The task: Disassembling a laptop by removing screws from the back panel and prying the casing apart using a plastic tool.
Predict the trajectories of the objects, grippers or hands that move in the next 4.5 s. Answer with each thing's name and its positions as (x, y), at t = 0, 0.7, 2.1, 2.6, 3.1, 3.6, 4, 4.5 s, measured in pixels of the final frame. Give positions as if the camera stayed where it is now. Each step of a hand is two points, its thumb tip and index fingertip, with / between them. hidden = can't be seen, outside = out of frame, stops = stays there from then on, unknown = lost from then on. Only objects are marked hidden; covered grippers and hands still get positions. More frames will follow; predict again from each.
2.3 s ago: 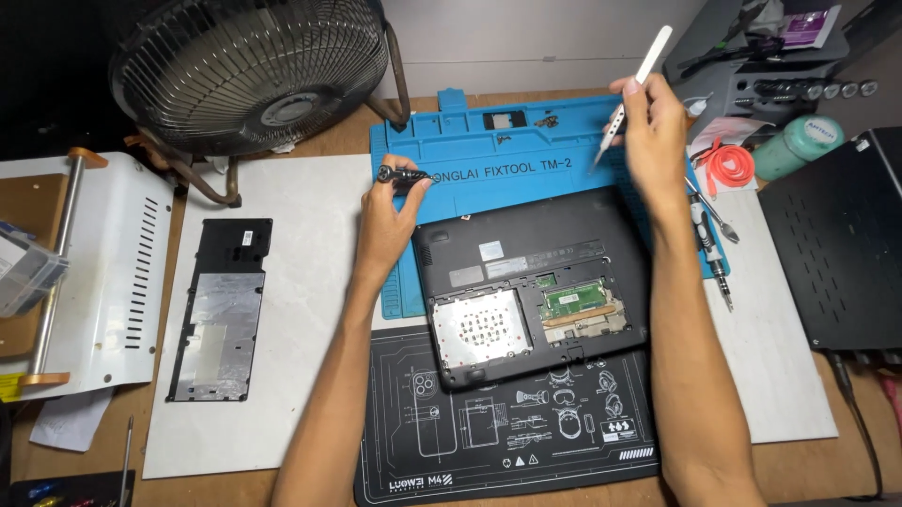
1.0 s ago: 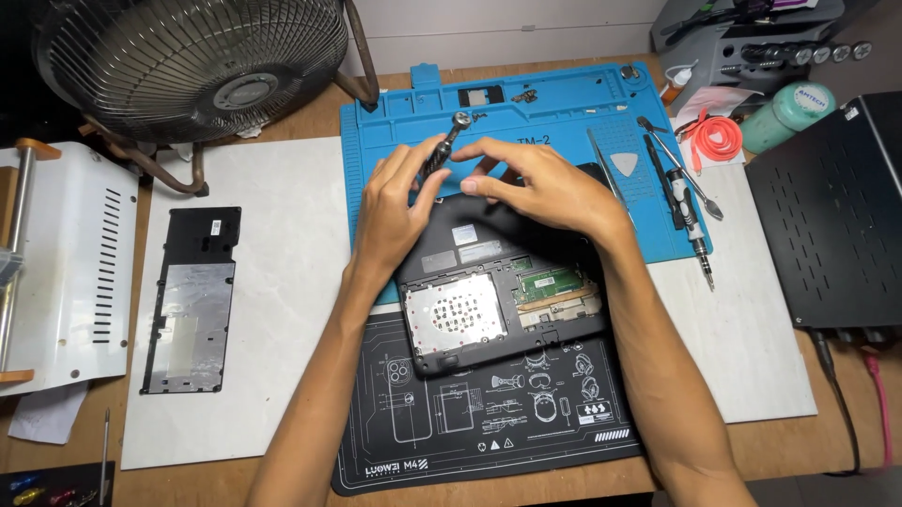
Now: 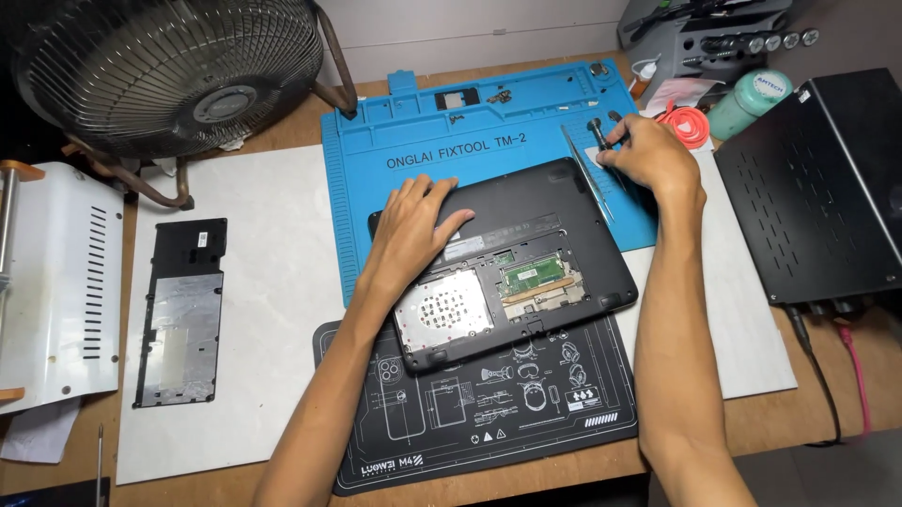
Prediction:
black and red laptop: (503, 263) (505, 263) (549, 278) (561, 321) (494, 307) (449, 189) (441, 182) (456, 169)
black laptop bottom case: (503, 263) (505, 263) (549, 278) (561, 321) (494, 307) (450, 200) (443, 194) (458, 179)
left hand: (468, 213)/(455, 181) (472, 211)/(454, 192) (488, 229)/(464, 211) (453, 204)/(448, 144) (401, 174)/(417, 164) (294, 125)/(292, 133) (295, 160)/(281, 128) (333, 140)/(309, 120)
right hand: (600, 158)/(614, 144) (499, 387)/(473, 384) (549, 343)/(582, 327) (636, 345)/(627, 282) (631, 297)/(585, 223) (608, 117)/(649, 68) (592, 120)/(618, 70) (569, 118)/(593, 82)

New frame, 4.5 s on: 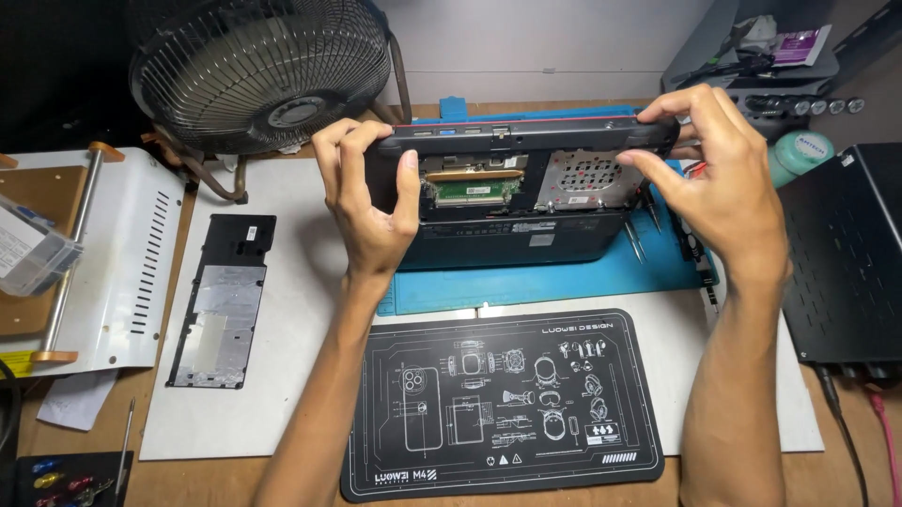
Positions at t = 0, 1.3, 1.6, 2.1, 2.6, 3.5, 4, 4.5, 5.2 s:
black and red laptop: (516, 192) (517, 190) (518, 191) (517, 193) (514, 192) (513, 195) (505, 248) (512, 271) (507, 287)
black laptop bottom case: (516, 201) (517, 200) (518, 202) (517, 204) (515, 203) (515, 206) (506, 254) (512, 273) (507, 287)
left hand: (406, 155)/(388, 134) (432, 154)/(398, 130) (433, 156)/(398, 132) (431, 159)/(396, 136) (429, 159)/(383, 134) (419, 175)/(396, 143) (418, 186)/(408, 169) (437, 209)/(408, 200) (421, 193)/(382, 215)
right hand: (622, 156)/(649, 126) (604, 143)/(645, 119) (617, 141)/(648, 118) (617, 146)/(648, 124) (612, 146)/(649, 123) (621, 130)/(656, 92) (593, 182)/(617, 147) (587, 212)/(599, 196) (634, 194)/(652, 170)

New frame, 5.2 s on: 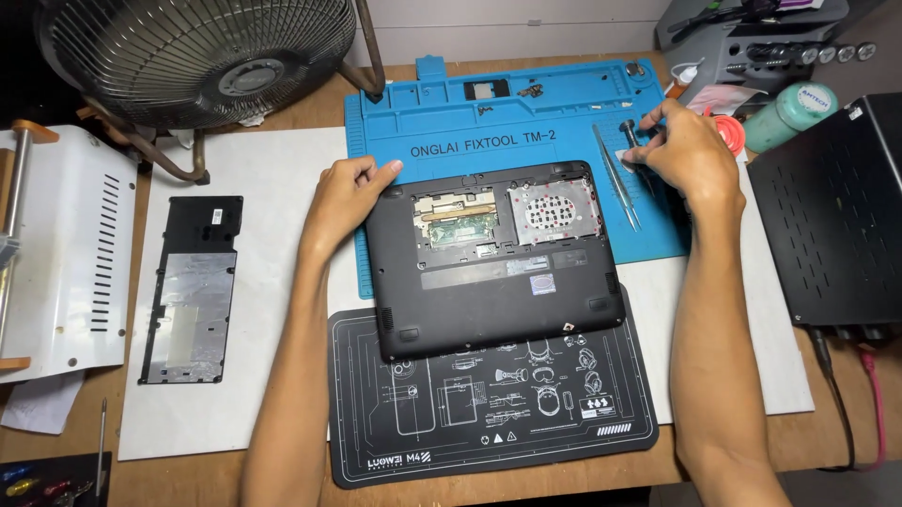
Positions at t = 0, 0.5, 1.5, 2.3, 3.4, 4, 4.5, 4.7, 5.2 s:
small precision screwdriver with silver cap: (636, 149) (586, 110) (350, 170) (350, 156) (363, 150) (351, 158) (355, 151) (356, 155) (404, 106)
left hand: (398, 164)/(355, 189) (367, 150)/(354, 185) (368, 164)/(376, 183) (362, 168)/(376, 174) (366, 175)/(376, 175) (363, 178)/(373, 177) (364, 170)/(374, 173) (365, 174)/(374, 175) (363, 171)/(368, 185)
right hand: (627, 157)/(645, 130) (576, 133)/(582, 117) (335, 188)/(357, 168) (341, 175)/(345, 155) (350, 173)/(350, 160) (341, 181)/(344, 164) (358, 168)/(347, 153) (353, 173)/(349, 161) (392, 125)/(387, 114)

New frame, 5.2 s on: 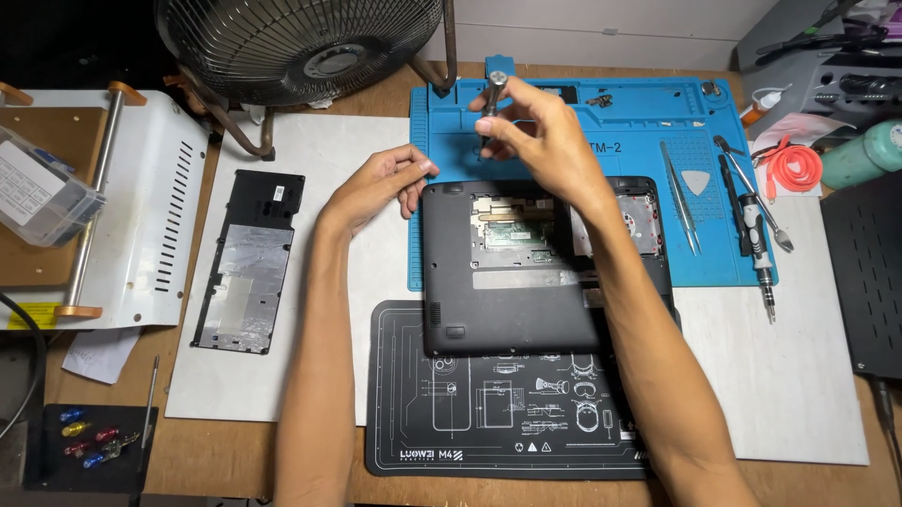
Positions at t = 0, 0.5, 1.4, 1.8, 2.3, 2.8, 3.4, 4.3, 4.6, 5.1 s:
black and red laptop: (545, 266) (545, 266) (545, 266) (545, 266) (547, 267) (545, 269) (551, 268) (541, 309) stops
black laptop bottom case: (545, 266) (545, 266) (545, 266) (545, 266) (546, 267) (543, 268) (546, 268) (551, 265) (553, 265) (560, 245)
small precision screwdriver with silver cap: (490, 104) (607, 63) (619, 59) (641, 69) (660, 151) (646, 162) (644, 162) (666, 150) (666, 153) (698, 96)
left hand: (432, 164)/(434, 179) (431, 164)/(435, 177) (432, 163)/(436, 175) (434, 163)/(434, 178) (464, 196)/(452, 187) (470, 201)/(452, 187) (477, 204)/(451, 188) (483, 193)/(446, 184) (486, 198)/(448, 183) (465, 186)/(452, 169)
right hand: (477, 122)/(471, 110) (592, 72)/(589, 73) (607, 63)/(597, 63) (632, 72)/(618, 77) (635, 186)/(636, 171) (620, 198)/(637, 181) (625, 197)/(639, 176) (638, 184)/(641, 158) (637, 185)/(643, 162) (665, 109)/(657, 106)

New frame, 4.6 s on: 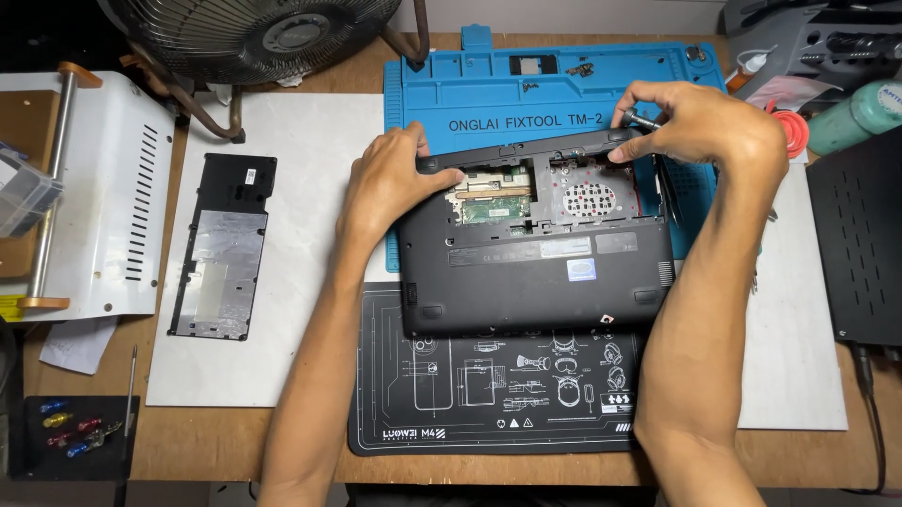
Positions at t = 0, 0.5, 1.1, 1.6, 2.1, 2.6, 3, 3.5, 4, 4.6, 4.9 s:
black laptop bottom case: (531, 242) (534, 221) (488, 210) (451, 233) (421, 247) (422, 251) (423, 249) (447, 245) (455, 237) (462, 231) (462, 230)
black access panel with foil lining: (224, 246) (224, 246) (224, 246) (224, 246) (212, 265) (257, 216) (325, 190) (415, 186) (444, 179) stops
small precision screwdriver with silver cap: (643, 121) (669, 57) (612, 108) (542, 121) (440, 139) (444, 137) (453, 107) (524, 60) (539, 85) (547, 98) (546, 104)
left hand: (461, 176)/(422, 162) (437, 164)/(424, 147) (387, 172)/(373, 166) (348, 188)/(335, 193) (270, 207)/(200, 166) (223, 159)/(225, 131) (296, 96)/(293, 85) (465, 159)/(479, 102) (411, 174)/(420, 153) (414, 168)/(426, 144) (414, 183)/(423, 145)
right hand: (613, 156)/(620, 132) (635, 73)/(628, 70) (579, 135)/(584, 119) (531, 131)/(536, 127) (414, 161)/(410, 136) (413, 156)/(413, 142) (414, 142)/(397, 70) (480, 81)/(490, 75) (504, 99)/(507, 87) (521, 120)/(528, 106) (520, 125)/(522, 107)

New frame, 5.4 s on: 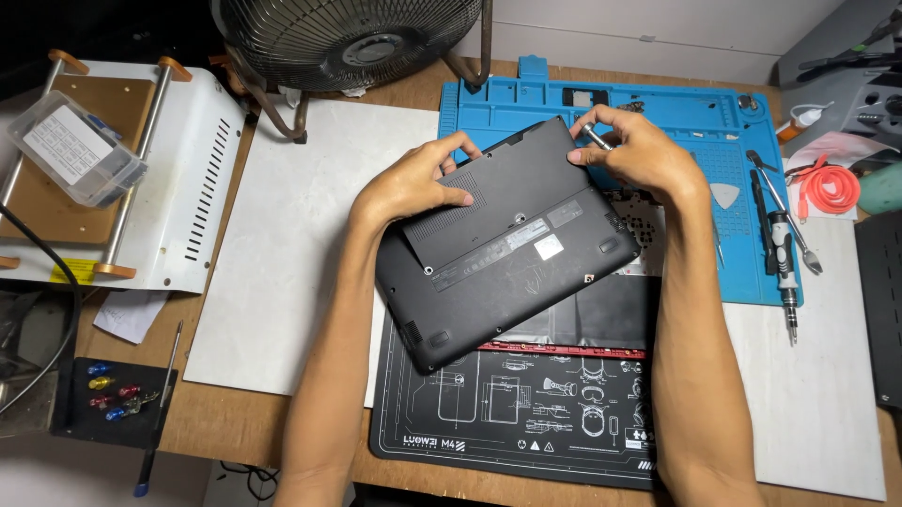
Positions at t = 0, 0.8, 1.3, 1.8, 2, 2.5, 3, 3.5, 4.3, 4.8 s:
black laptop bottom case: (502, 246) (500, 247) (496, 243) (496, 220) (499, 221) (504, 221) (504, 224) (511, 229) (507, 246) (500, 247)
black access panel with foil lining: (492, 196) (491, 196) (486, 192) (494, 176) (497, 177) (504, 177) (505, 178) (511, 183) (499, 204) (490, 208)
small precision screwdriver with silver cap: (598, 139) (604, 157) (615, 152) (654, 130) (660, 130) (655, 114) (641, 106) (632, 103) (599, 103) (589, 92)
left hand: (463, 201)/(474, 161) (403, 246)/(407, 188) (407, 233)/(406, 187) (399, 227)/(393, 182) (400, 225)/(398, 178) (390, 197)/(412, 176) (399, 188)/(412, 175) (409, 194)/(421, 180) (495, 163)/(493, 171) (502, 151)/(490, 167)
right hand: (573, 158)/(573, 138) (582, 178)/(568, 134) (591, 184)/(577, 133) (619, 166)/(605, 129) (622, 163)/(615, 135) (624, 133)/(627, 135) (612, 123)/(642, 143) (607, 118)/(627, 134) (561, 108)/(562, 125) (546, 105)/(578, 119)

